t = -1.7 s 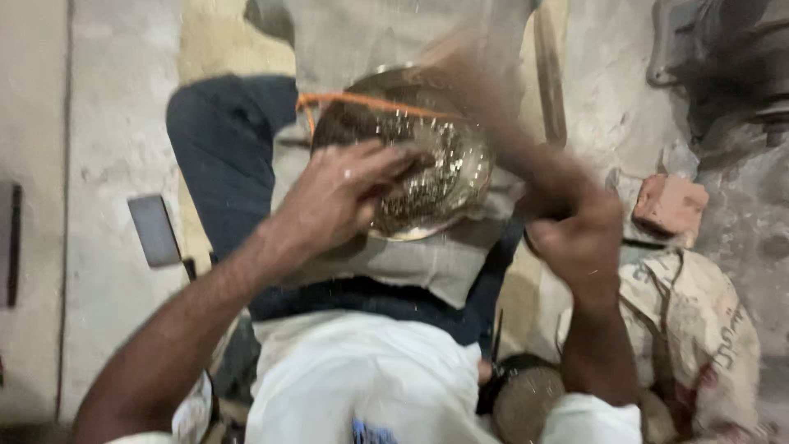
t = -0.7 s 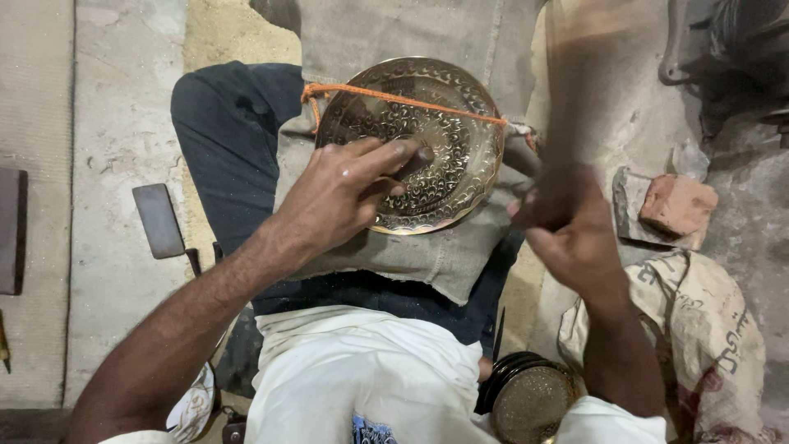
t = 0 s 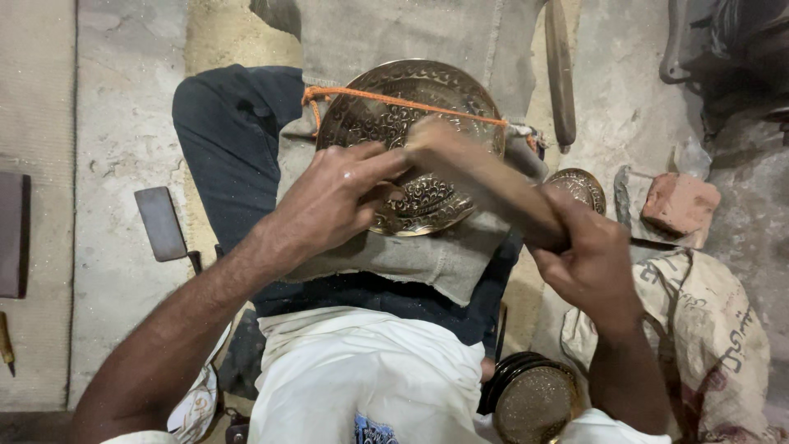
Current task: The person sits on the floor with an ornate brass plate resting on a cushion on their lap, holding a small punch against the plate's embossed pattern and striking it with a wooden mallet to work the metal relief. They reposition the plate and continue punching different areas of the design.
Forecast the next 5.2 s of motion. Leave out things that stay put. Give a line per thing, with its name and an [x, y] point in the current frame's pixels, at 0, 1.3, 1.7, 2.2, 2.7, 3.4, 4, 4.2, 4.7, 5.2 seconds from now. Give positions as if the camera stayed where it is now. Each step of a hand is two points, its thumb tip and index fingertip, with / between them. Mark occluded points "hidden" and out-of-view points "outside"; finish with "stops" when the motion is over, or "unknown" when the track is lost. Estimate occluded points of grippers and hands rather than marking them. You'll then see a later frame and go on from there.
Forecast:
wooden mallet stick: [489, 183] [427, 97] [412, 129] [414, 141] [418, 136] [447, 73] [422, 135] [426, 177] [500, 137] [455, 135]
small metal punch: hidden [365, 157] [363, 161] hidden hidden [376, 161] [383, 169] [394, 168] [424, 164] hidden
left hand: [390, 195]/[410, 165] [371, 181]/[371, 150] [365, 181]/[370, 149] [358, 194]/[372, 155] [363, 191]/[376, 148] [371, 191]/[380, 155] [362, 204]/[383, 170] [357, 211]/[382, 179] [417, 190]/[429, 158] [396, 187]/[423, 150]
right hand: [531, 236]/[533, 190] [520, 151]/[509, 98] [517, 164]/[505, 123] [513, 171]/[499, 131] [509, 166]/[501, 135] [509, 192]/[511, 142] [515, 206]/[508, 158] [517, 223]/[509, 167] [544, 203]/[564, 147] [522, 163]/[538, 124]

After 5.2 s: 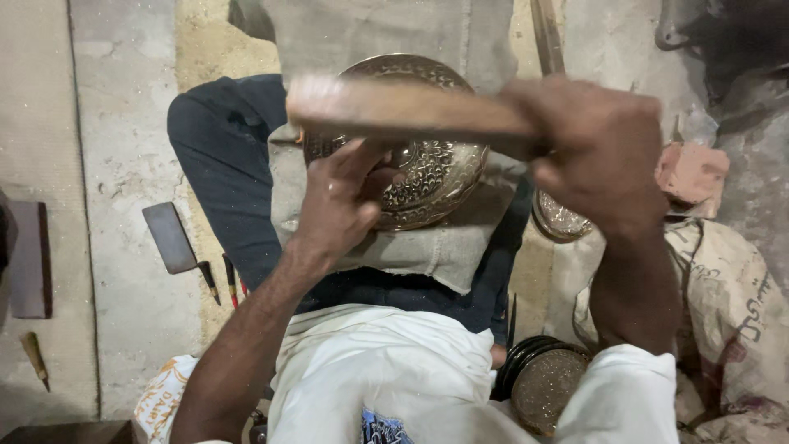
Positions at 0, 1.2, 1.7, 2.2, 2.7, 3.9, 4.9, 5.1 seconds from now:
wooden mallet stick: [425, 113] [564, 64] [425, 132] [471, 102] [490, 79] [503, 104] [453, 116] [509, 67]
small metal punch: hidden [400, 146] [394, 142] [388, 137] [408, 139] [403, 137] [378, 130] [345, 104]
left hand: [377, 174]/[399, 133] [372, 179]/[395, 133] [372, 181]/[396, 142] [385, 169]/[396, 135] [388, 170]/[402, 128] [391, 168]/[403, 129] [375, 158]/[385, 126] [379, 152]/[369, 109]
right hand: [497, 135]/[507, 93] [502, 149]/[512, 120] [525, 162]/[513, 129] [536, 161]/[539, 123] [513, 140]/[514, 124] [543, 153]/[550, 129] [480, 183]/[486, 142] [481, 135]/[498, 118]

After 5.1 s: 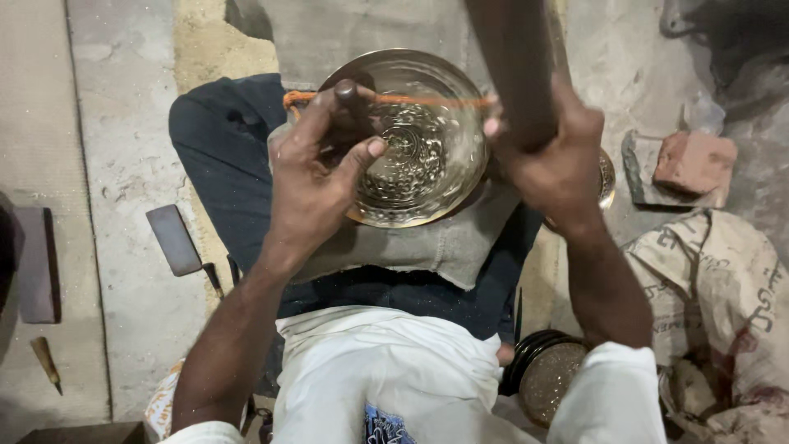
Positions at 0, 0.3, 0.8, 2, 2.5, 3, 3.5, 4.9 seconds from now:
wooden mallet stick: [515, 55] [489, 65] [443, 111] [427, 127] [441, 118] [503, 78] [442, 135] [458, 154]
small metal punch: [348, 99] [375, 135] [401, 148] hidden hidden [407, 145] hidden hidden
left hand: [383, 146]/[372, 103] [399, 168]/[401, 132] [377, 185]/[406, 140] [376, 177]/[394, 136] [371, 181]/[397, 136] [384, 179]/[404, 134] [386, 179]/[403, 143] [380, 180]/[410, 151]
right hand: [488, 127]/[505, 108] [485, 136]/[518, 100] [511, 165]/[503, 100] [527, 159]/[516, 107] [524, 168]/[515, 120] [500, 159]/[508, 105] [519, 169]/[508, 120] [520, 196]/[516, 145]

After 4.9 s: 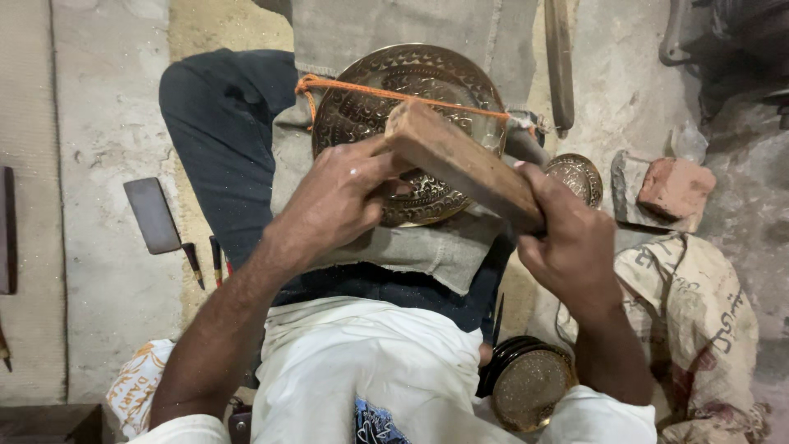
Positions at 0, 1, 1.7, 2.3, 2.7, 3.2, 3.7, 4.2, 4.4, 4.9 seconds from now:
wooden mallet stick: [466, 166] [463, 128] [451, 134] [659, 90] [460, 119] [462, 126] [629, 104] [536, 96] [545, 102] [662, 77]
small metal punch: hidden [418, 156] [423, 153] [427, 150] [427, 150] [427, 149] [429, 151] [446, 152] [453, 156] [450, 149]
left hand: [386, 184]/[421, 159] [389, 188]/[421, 143] [395, 181]/[419, 145] [399, 182]/[424, 145] [402, 180]/[426, 144] [394, 181]/[426, 139] [403, 179]/[424, 141] [417, 174]/[453, 145] [417, 176]/[455, 146] [413, 173]/[445, 142]
right hand: [522, 213]/[525, 165] [556, 179]/[545, 124] [536, 164]/[531, 125] [550, 165]/[551, 117] [552, 162]/[566, 109] [562, 171]/[550, 133] [545, 172]/[538, 142] [540, 177]/[569, 136] [548, 164]/[580, 133] [545, 161]/[557, 144]

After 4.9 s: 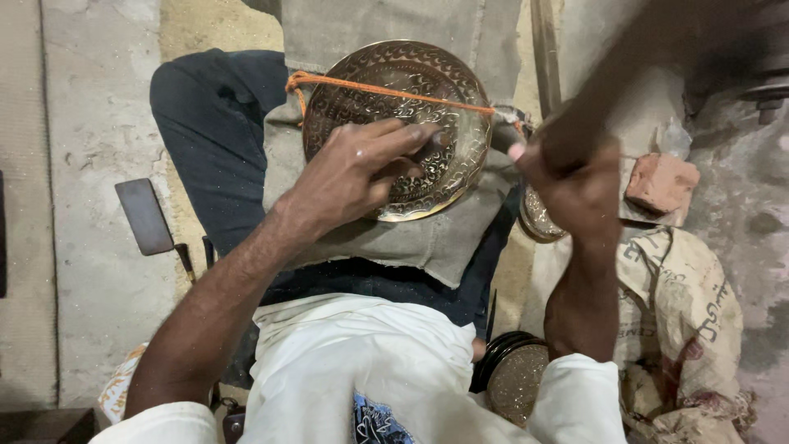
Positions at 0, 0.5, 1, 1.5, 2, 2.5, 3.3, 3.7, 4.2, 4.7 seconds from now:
wooden mallet stick: [631, 68] [679, 96] [559, 96] [475, 142] [489, 116] [531, 70] [485, 99] [507, 98] [512, 87] [471, 120]
small metal punch: [435, 141] [440, 142] [439, 144] [428, 140] [415, 136] [417, 134] [421, 136] [421, 135] [423, 133] [425, 128]
left hand: [399, 165]/[429, 134] [402, 163]/[434, 133] [406, 167]/[436, 135] [399, 170]/[416, 157] [398, 158]/[418, 124] [391, 161]/[415, 122] [389, 164]/[418, 125] [385, 164]/[418, 124] [390, 162]/[418, 123] [388, 159]/[423, 121]
right hand: [526, 150]/[536, 133] [540, 157]/[544, 140] [536, 172]/[540, 156] [546, 183]/[539, 169] [528, 169]/[541, 127] [539, 150]/[530, 118] [546, 159]/[539, 123] [540, 150]/[534, 124] [544, 154]/[533, 118] [559, 167]/[556, 111]

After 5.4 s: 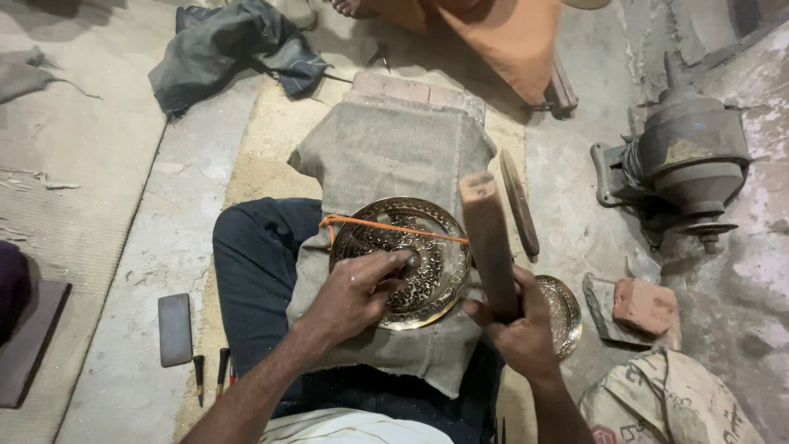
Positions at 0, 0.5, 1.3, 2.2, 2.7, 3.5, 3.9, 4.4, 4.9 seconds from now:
wooden mallet stick: [489, 244] [469, 233] [464, 241] [498, 240] [492, 242] [446, 237] [445, 246] [455, 232] [424, 257]
left hand: [401, 286]/[415, 255] [399, 286]/[407, 255] [397, 285]/[405, 252] [386, 292]/[407, 260] [386, 279]/[400, 248] [381, 297]/[406, 260] [388, 292]/[406, 258] [379, 293]/[403, 255] [375, 296]/[402, 261]
right hand: [466, 307]/[490, 272] [448, 292]/[469, 271] [452, 300]/[466, 274] [464, 307]/[482, 277] [472, 305]/[495, 281] [492, 283]/[478, 245] [488, 279]/[485, 242] [482, 282]/[471, 242] [499, 292]/[480, 251]

